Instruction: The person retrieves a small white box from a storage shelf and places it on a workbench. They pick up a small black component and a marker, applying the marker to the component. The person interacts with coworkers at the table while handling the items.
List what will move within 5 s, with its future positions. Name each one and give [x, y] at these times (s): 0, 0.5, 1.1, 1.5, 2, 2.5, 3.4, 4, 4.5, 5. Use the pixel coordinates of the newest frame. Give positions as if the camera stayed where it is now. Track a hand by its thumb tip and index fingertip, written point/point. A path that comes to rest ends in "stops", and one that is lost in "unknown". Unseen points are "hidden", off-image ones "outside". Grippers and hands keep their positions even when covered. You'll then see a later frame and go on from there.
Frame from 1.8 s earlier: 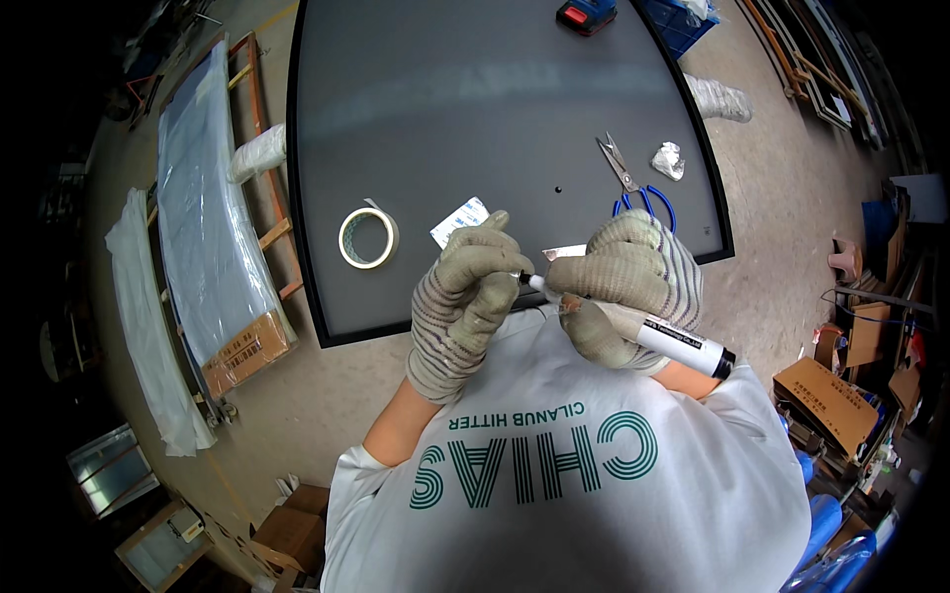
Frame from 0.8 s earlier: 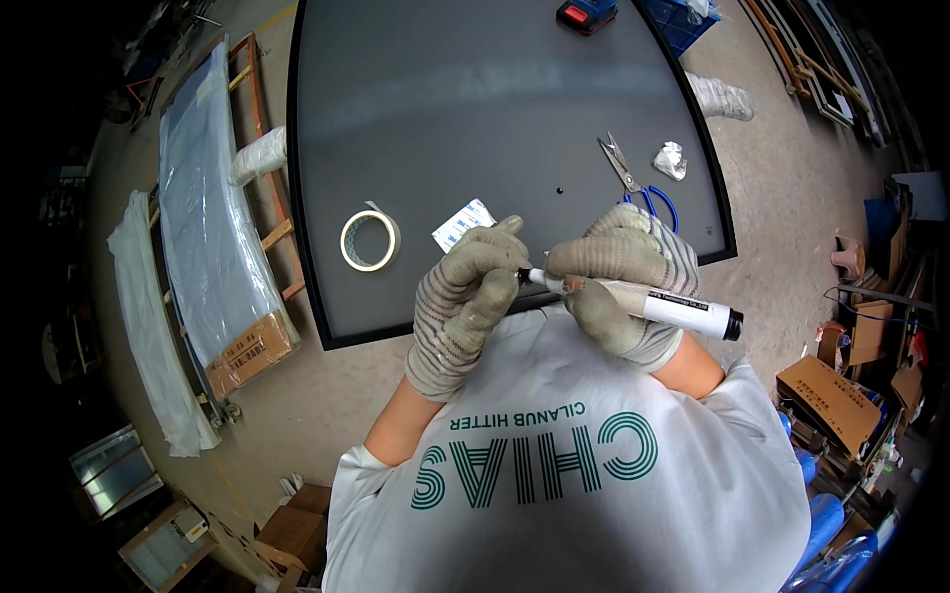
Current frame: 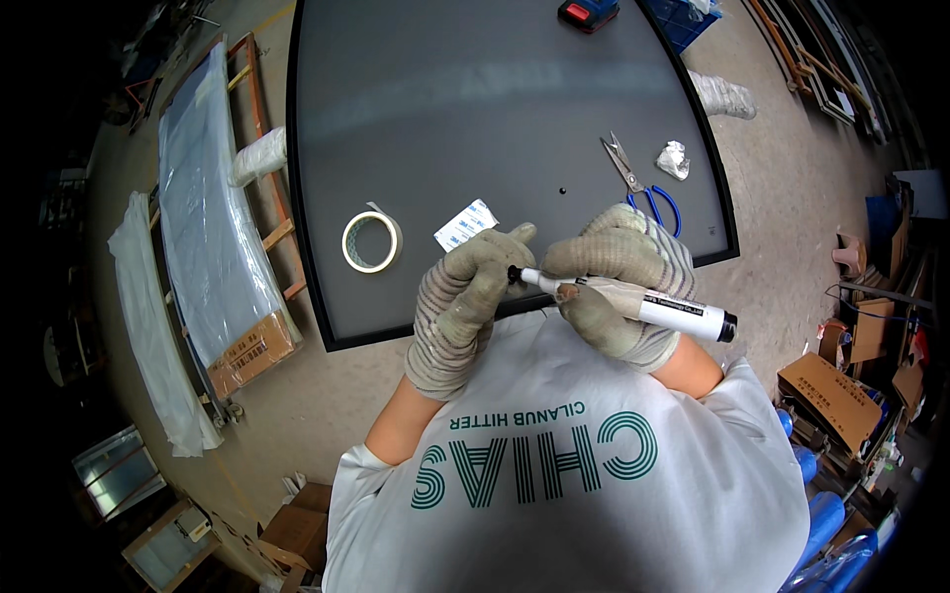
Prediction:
white marker pen: [631, 302] [629, 310] [624, 288] [633, 295] [651, 336] [644, 344] [642, 352] [646, 355] [659, 348] [646, 342]
small black screw: [514, 274] [507, 281] [503, 287] [491, 294] [511, 302] [514, 313] [506, 321] [518, 324] [516, 315] [516, 309]
left hand: [498, 271]/[520, 282] [494, 280]/[514, 292] [486, 283]/[508, 293] [475, 288]/[506, 296] [499, 308]/[522, 306] [499, 315]/[525, 312] [493, 324]/[519, 318] [511, 337]/[528, 318] [511, 327]/[526, 313] [505, 320]/[528, 304]
right hand: [537, 294]/[547, 273] [532, 305]/[543, 280] [551, 289]/[540, 277] [570, 306]/[581, 284] [583, 313]/[592, 321] [556, 329]/[574, 332] [546, 341]/[566, 338] [552, 333]/[574, 334] [557, 328]/[590, 332] [552, 326]/[573, 323]

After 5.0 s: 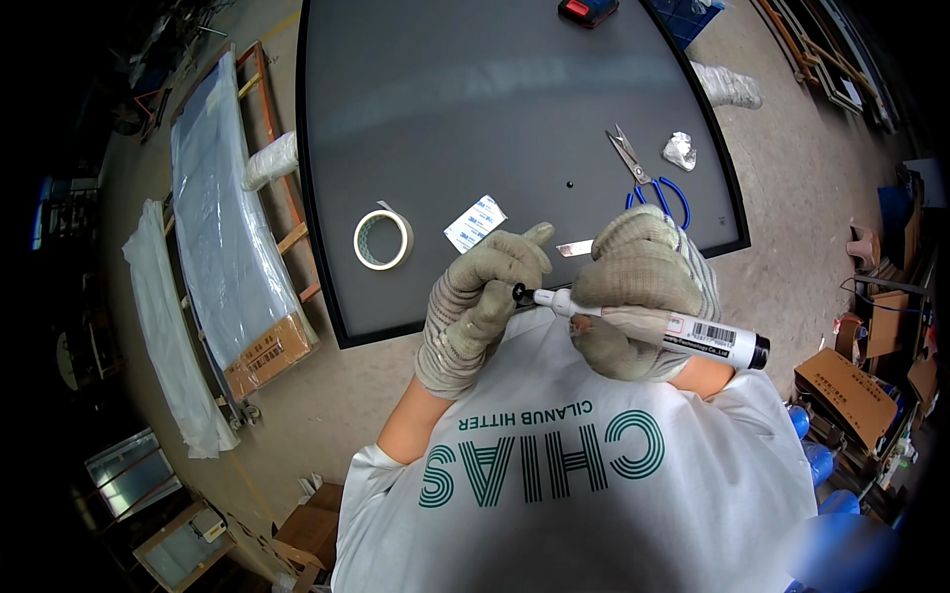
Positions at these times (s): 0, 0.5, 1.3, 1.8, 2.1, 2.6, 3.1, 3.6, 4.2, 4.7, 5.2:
white marker pen: [650, 325] [648, 323] [645, 325] [644, 335] [655, 340] [685, 314] [698, 260] [679, 251] [686, 248] [700, 267] [687, 271]
small black screw: [518, 292] [519, 292] [521, 293] [518, 301] [530, 286] [572, 254] [566, 214] [550, 209] [547, 215] [543, 224] [544, 241]
left hand: [506, 303]/[531, 289] [503, 296]/[530, 295] [516, 289]/[524, 291] [511, 300]/[520, 299] [518, 287]/[526, 297] [550, 249]/[556, 269] [553, 210]/[565, 219] [537, 204]/[552, 218] [532, 217]/[548, 221] [539, 236]/[558, 234] [540, 252]/[563, 237]
right hand: [555, 310]/[576, 306] [569, 297]/[566, 290] [559, 320]/[556, 310] [560, 328]/[562, 328] [586, 325]/[593, 324] [621, 305]/[626, 287] [641, 255]/[645, 233] [617, 242]/[625, 221] [625, 235]/[621, 214] [628, 260]/[633, 243] [612, 264]/[627, 247]

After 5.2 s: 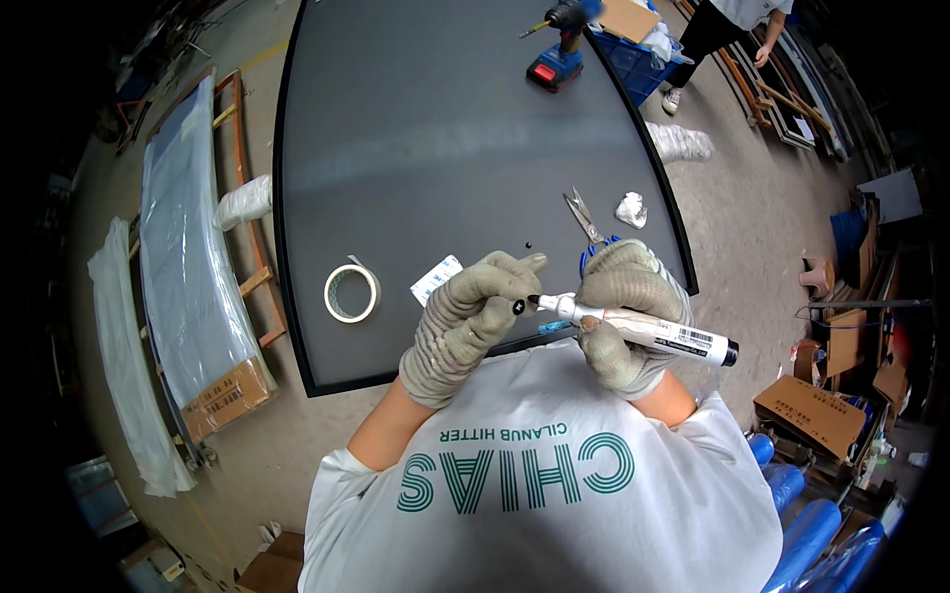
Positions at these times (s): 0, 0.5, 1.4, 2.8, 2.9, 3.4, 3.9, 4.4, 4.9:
white marker pen: [635, 326] [670, 309] [679, 303] [686, 303] [683, 302] [643, 301] [644, 319] [630, 309] [632, 302]
small black screw: [518, 307] [502, 278] [509, 272] [530, 260] stops
left hand: [512, 315]/[530, 301] [497, 284]/[521, 284] [503, 272]/[507, 277] [497, 270]/[498, 282] [488, 281]/[490, 292] [467, 302]/[473, 311] stops
right hand: [573, 324]/[585, 309] [630, 297]/[629, 290] [648, 287]/[650, 278] [657, 284]/[653, 280] [655, 283]/[652, 278] [614, 290]/[612, 281] [623, 290]/[627, 265] [612, 290]/[611, 275] [615, 286]/[616, 270]

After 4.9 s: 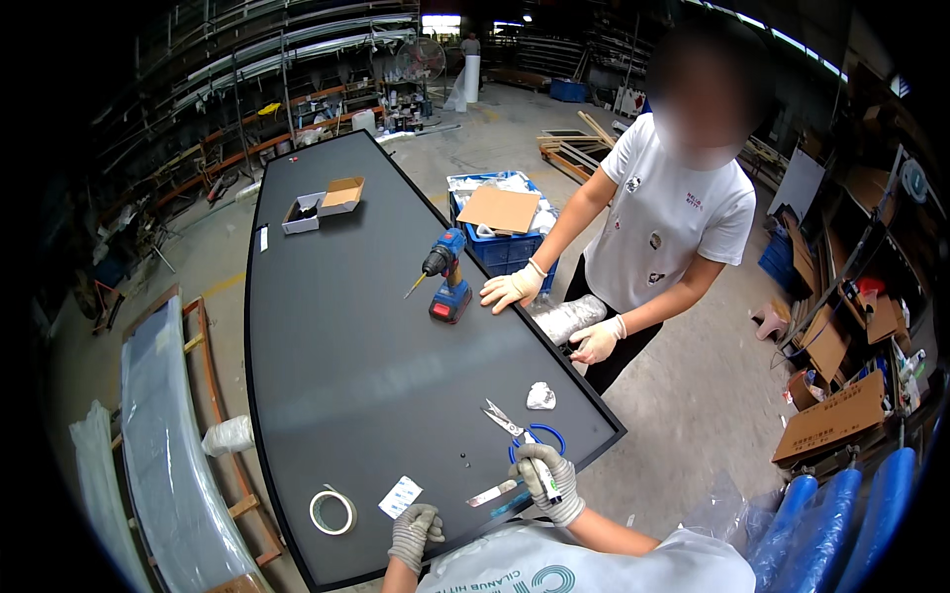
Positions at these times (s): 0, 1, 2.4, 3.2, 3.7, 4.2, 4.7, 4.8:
white marker pen: [542, 468] [552, 444] [498, 473] [476, 463] [463, 511] [457, 518] [443, 521] [441, 525]
gray marker cap: hidden [410, 528] [426, 477] [445, 464] [433, 513] [429, 525] [414, 530] [413, 535]
left hand: [431, 509]/[437, 512] [334, 502]/[340, 502] [406, 466]/[420, 470] [437, 462]/[444, 459] [420, 479]/[446, 500] [412, 504]/[425, 507] [379, 493]/[381, 486] [381, 505]/[399, 482]
right hand: [523, 462]/[520, 451] [545, 433]/[547, 419] [475, 481]/[474, 466] [466, 473]/[463, 462] [463, 521]/[475, 512] [443, 518]/[465, 529] [433, 511]/[436, 488] [432, 488]/[424, 470]

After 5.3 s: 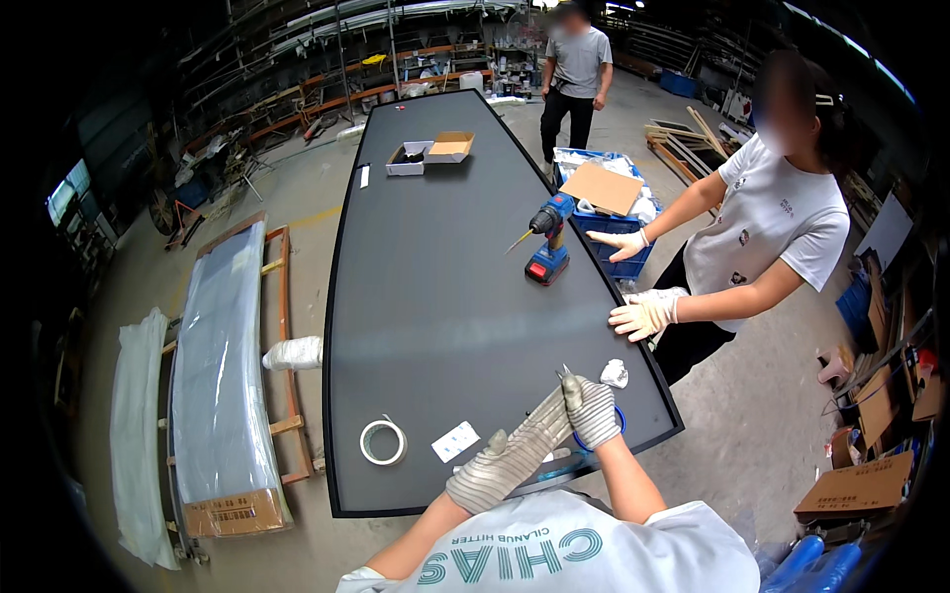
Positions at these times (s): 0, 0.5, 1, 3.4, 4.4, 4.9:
gray striped work glove: [517, 451] [696, 358] [639, 377] [589, 419] [553, 445] [535, 457]
left hand: [504, 426]/[548, 417] [266, 583]/[119, 451] unknown
right hand: [563, 377]/[569, 390] [724, 329]/[704, 345] [668, 352]/[660, 355] [597, 390]/[591, 405] [590, 400]/[588, 419] [561, 427]/[564, 439]

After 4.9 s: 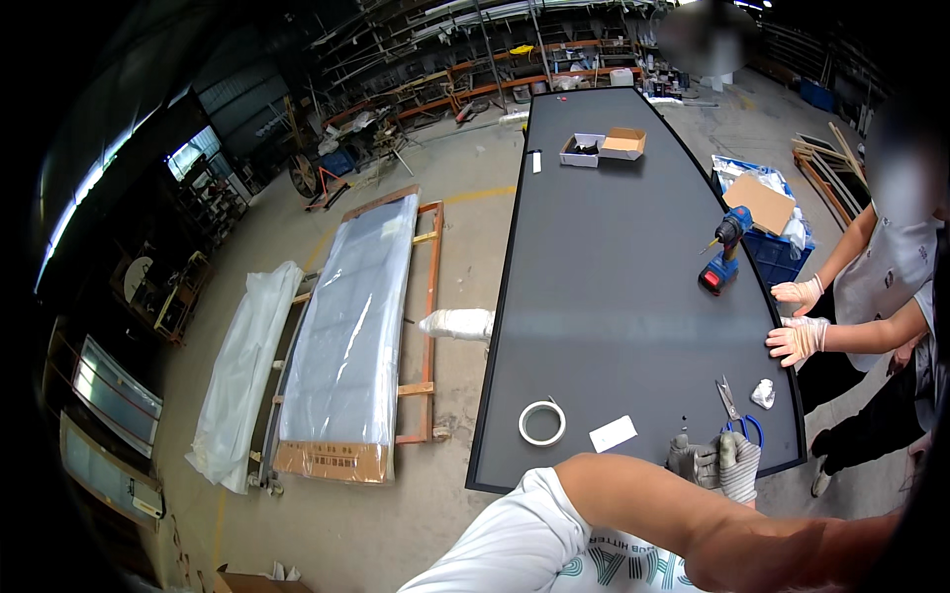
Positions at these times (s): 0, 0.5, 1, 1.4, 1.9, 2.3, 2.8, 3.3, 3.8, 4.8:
gray striped work glove: [690, 460] [688, 472] [687, 513] [766, 497] [693, 494] [698, 503] [706, 511] [712, 510] [707, 501] [708, 496]
right hand: [723, 435]/[719, 448] [727, 451]/[713, 465] [746, 495]/[726, 490] [792, 496]/[784, 501] [735, 472]/[719, 481] [740, 478]/[724, 493] [745, 487]/[726, 498] [745, 482]/[727, 495] [737, 466]/[723, 485] [742, 460]/[727, 472]

